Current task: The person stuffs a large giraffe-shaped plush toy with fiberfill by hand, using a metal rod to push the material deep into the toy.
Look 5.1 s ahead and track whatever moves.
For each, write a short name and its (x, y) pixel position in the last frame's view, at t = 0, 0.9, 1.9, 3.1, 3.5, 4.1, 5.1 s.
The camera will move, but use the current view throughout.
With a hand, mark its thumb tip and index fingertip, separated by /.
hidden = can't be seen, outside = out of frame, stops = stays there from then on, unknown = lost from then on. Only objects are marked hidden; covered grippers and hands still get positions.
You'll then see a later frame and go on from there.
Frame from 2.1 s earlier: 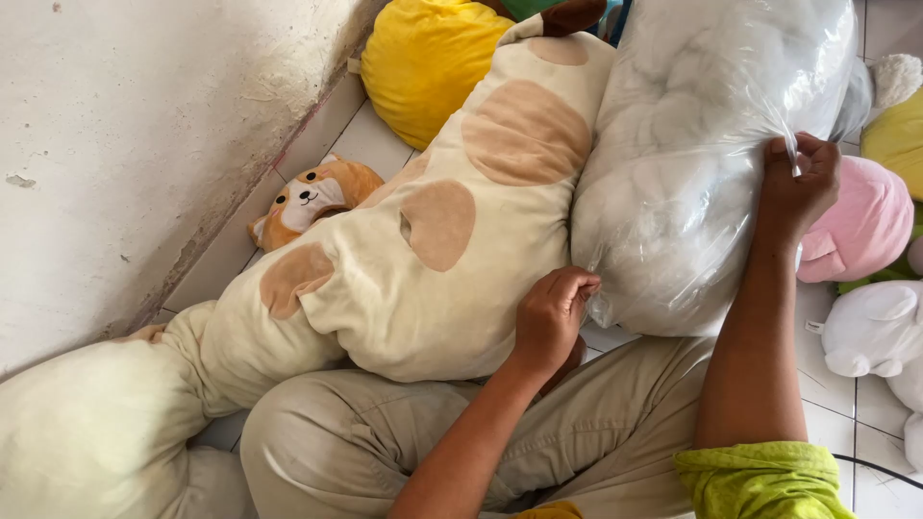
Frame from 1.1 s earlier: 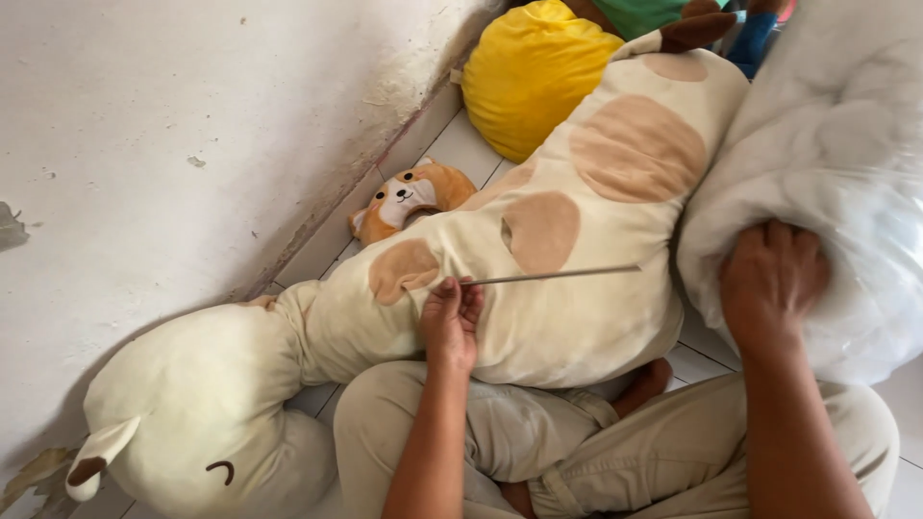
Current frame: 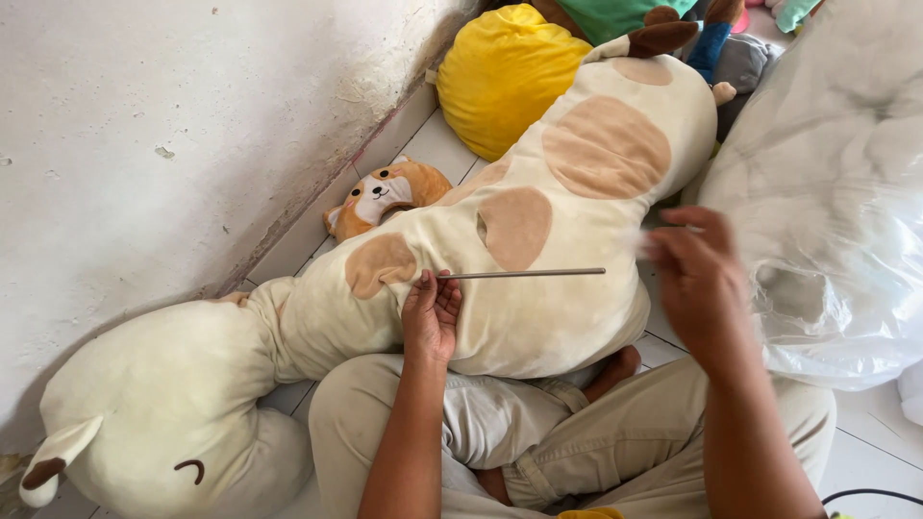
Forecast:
thin metal rod: (516, 274) (555, 360) (561, 367) (571, 385) (569, 381) (531, 314) (551, 251)
small white tuft of fiberfill: (635, 242) (519, 283) (500, 281) (523, 294) (529, 287) (469, 256) (493, 263)
mustard yellow cloth: (588, 513) hidden hidden hidden hidden (642, 424) (525, 443)
left hand: (424, 274)/(434, 275) (494, 282)/(499, 283) (510, 285)/(516, 281) (529, 292)/(535, 309) (534, 289)/(538, 307) (471, 256)/(482, 260) (489, 264)/(500, 268)
right hand: (654, 245)/(651, 238) (541, 295)/(540, 276) (516, 281)/(511, 277) unknown

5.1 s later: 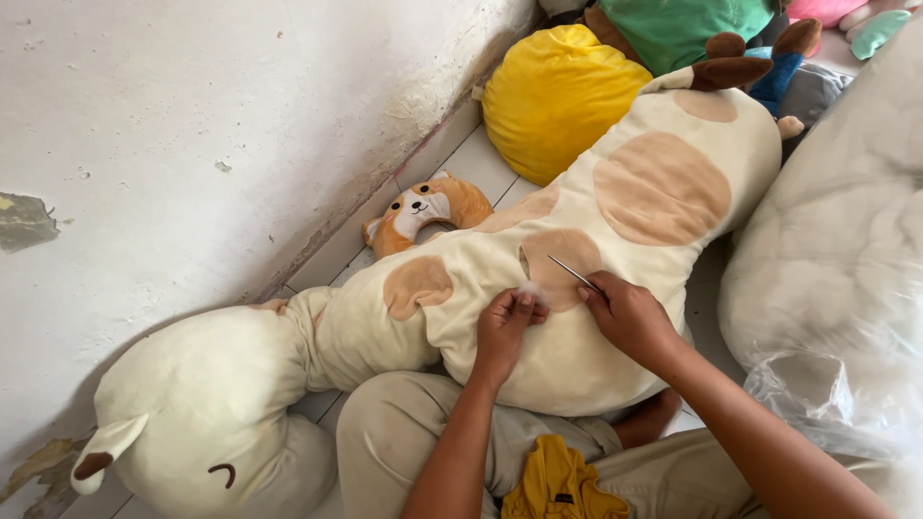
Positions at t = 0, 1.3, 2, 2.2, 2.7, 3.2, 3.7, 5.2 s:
thin metal rod: (594, 287) (614, 306) (604, 283) (604, 290) (557, 292) (564, 295) (563, 301) (549, 303)
small white tuft of fiberfill: (531, 294) (585, 284) (580, 276) (574, 290) (554, 290) (535, 290) (532, 293) hidden
left hand: (527, 295)/(537, 299) (512, 265)/(489, 251) (498, 301)/(511, 300) (473, 290)/(488, 291) (498, 300)/(513, 307) (498, 304)/(515, 291) (522, 299)/(521, 296) (507, 297)/(515, 284)
right hand: (583, 293)/(583, 290) (584, 287)/(582, 285) (585, 264)/(579, 277) (581, 287)/(581, 292) (540, 292)/(544, 286) (547, 304)/(539, 288) (540, 299)/(538, 301) (532, 310)/(536, 280)

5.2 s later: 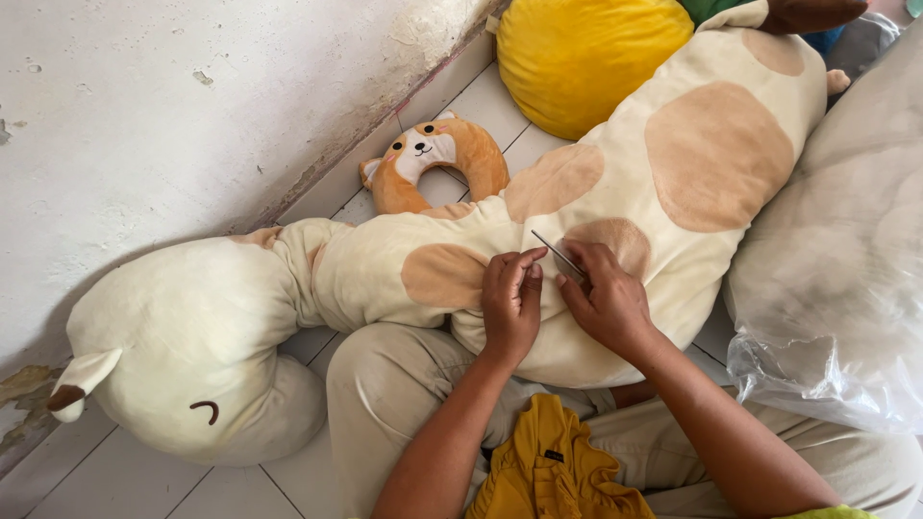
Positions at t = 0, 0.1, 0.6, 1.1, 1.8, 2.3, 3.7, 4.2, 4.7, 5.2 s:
thin metal rod: (581, 274) (582, 274) (576, 281) (562, 284) (640, 273) (695, 250) (607, 265) (655, 259) (602, 269) (628, 253)
left hand: (539, 265)/(550, 250) (537, 265)/(547, 250) (535, 268)/(543, 254) (536, 268)/(542, 259) (532, 267)/(539, 255) (523, 261)/(529, 247) (526, 263)/(536, 250) stops
right hand: (561, 280)/(568, 247) (561, 284)/(578, 234) (564, 285)/(580, 227) (555, 294)/(559, 236) (614, 256)/(602, 245) (695, 251)/(676, 247) (593, 258)/(592, 257) (632, 256)/(621, 257) (591, 260)/(592, 264) (605, 238)/(602, 241)

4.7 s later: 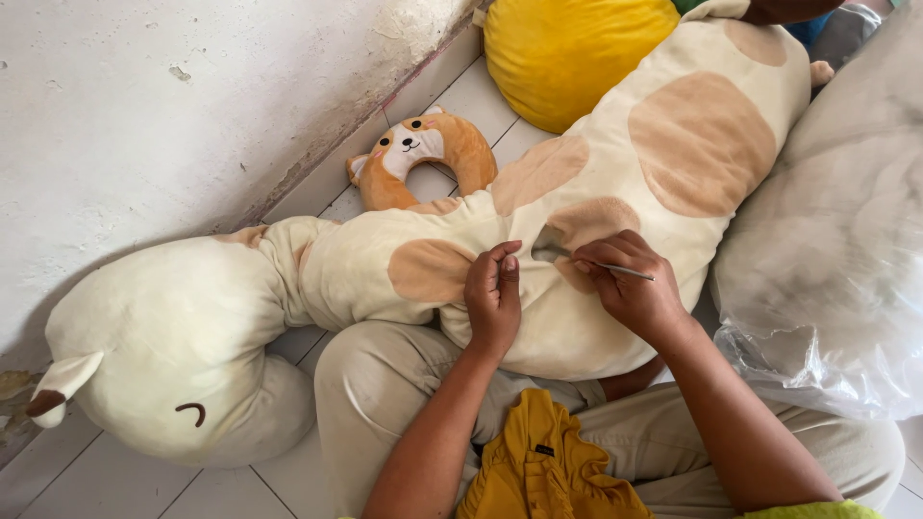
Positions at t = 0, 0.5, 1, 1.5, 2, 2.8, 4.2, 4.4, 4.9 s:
thin metal rod: (591, 262) (617, 247) (640, 269) (601, 252) (619, 263) (606, 236) (581, 280) (588, 277) (592, 272)
right hand: (580, 254)/(581, 258) (594, 232)/(591, 235) (611, 258)/(605, 263) (593, 247)/(593, 251) (600, 262)/(604, 251) (581, 223)/(587, 219) (547, 274)/(545, 271) (554, 278)/(551, 277) (561, 273)/(565, 278)

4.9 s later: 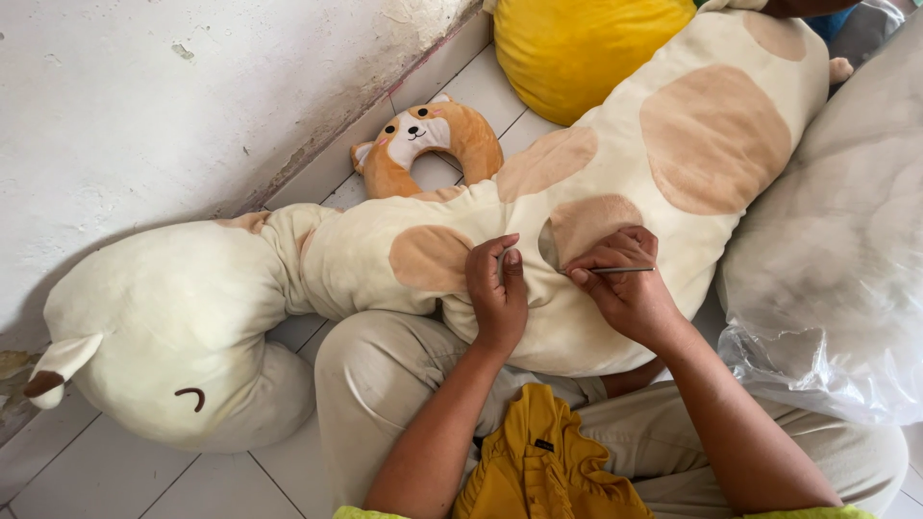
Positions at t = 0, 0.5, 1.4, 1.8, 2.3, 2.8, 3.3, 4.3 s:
thin metal rod: (601, 270) (613, 263) (611, 261) (596, 285) (638, 265) (610, 275) (608, 275) (617, 275)
right hand: (570, 270)/(574, 274) (587, 257)/(586, 256) (585, 256)/(583, 255) (563, 275)/(563, 275) (615, 257)/(607, 257) (587, 271)/(581, 273) (582, 272)/(576, 277) (588, 262)/(589, 263)

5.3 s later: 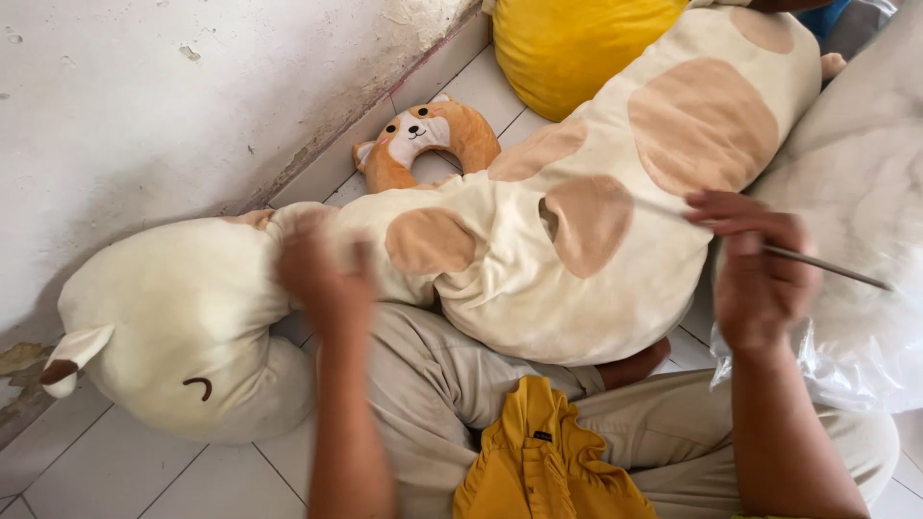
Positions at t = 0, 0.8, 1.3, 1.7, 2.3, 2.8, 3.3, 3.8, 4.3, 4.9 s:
large cream giraffe plush toy: (534, 238) (553, 243) (550, 243) (546, 244) (538, 238) stops
thin metal rod: (764, 247) (676, 262) (684, 272) (678, 262) (666, 241) (601, 260) (616, 248) (633, 232) (583, 259) (587, 254)
left hand: (363, 246)/(326, 225) (8, 350)/outside (212, 327)/(140, 338) (548, 246)/(520, 232) (546, 235)/(542, 247) (561, 241)/(556, 254) (579, 251)/(568, 254) (495, 251)/(486, 242) (519, 263)/(519, 252) (526, 262)/(526, 253)
right hand: (735, 234)/(718, 231) (641, 238)/(650, 233) (650, 253)/(653, 248) (725, 232)/(704, 222) (658, 233)/(644, 234) (590, 246)/(582, 244) (586, 246)/(572, 250) (636, 233)/(639, 232) (556, 255)/(552, 248) (566, 252)/(554, 253)

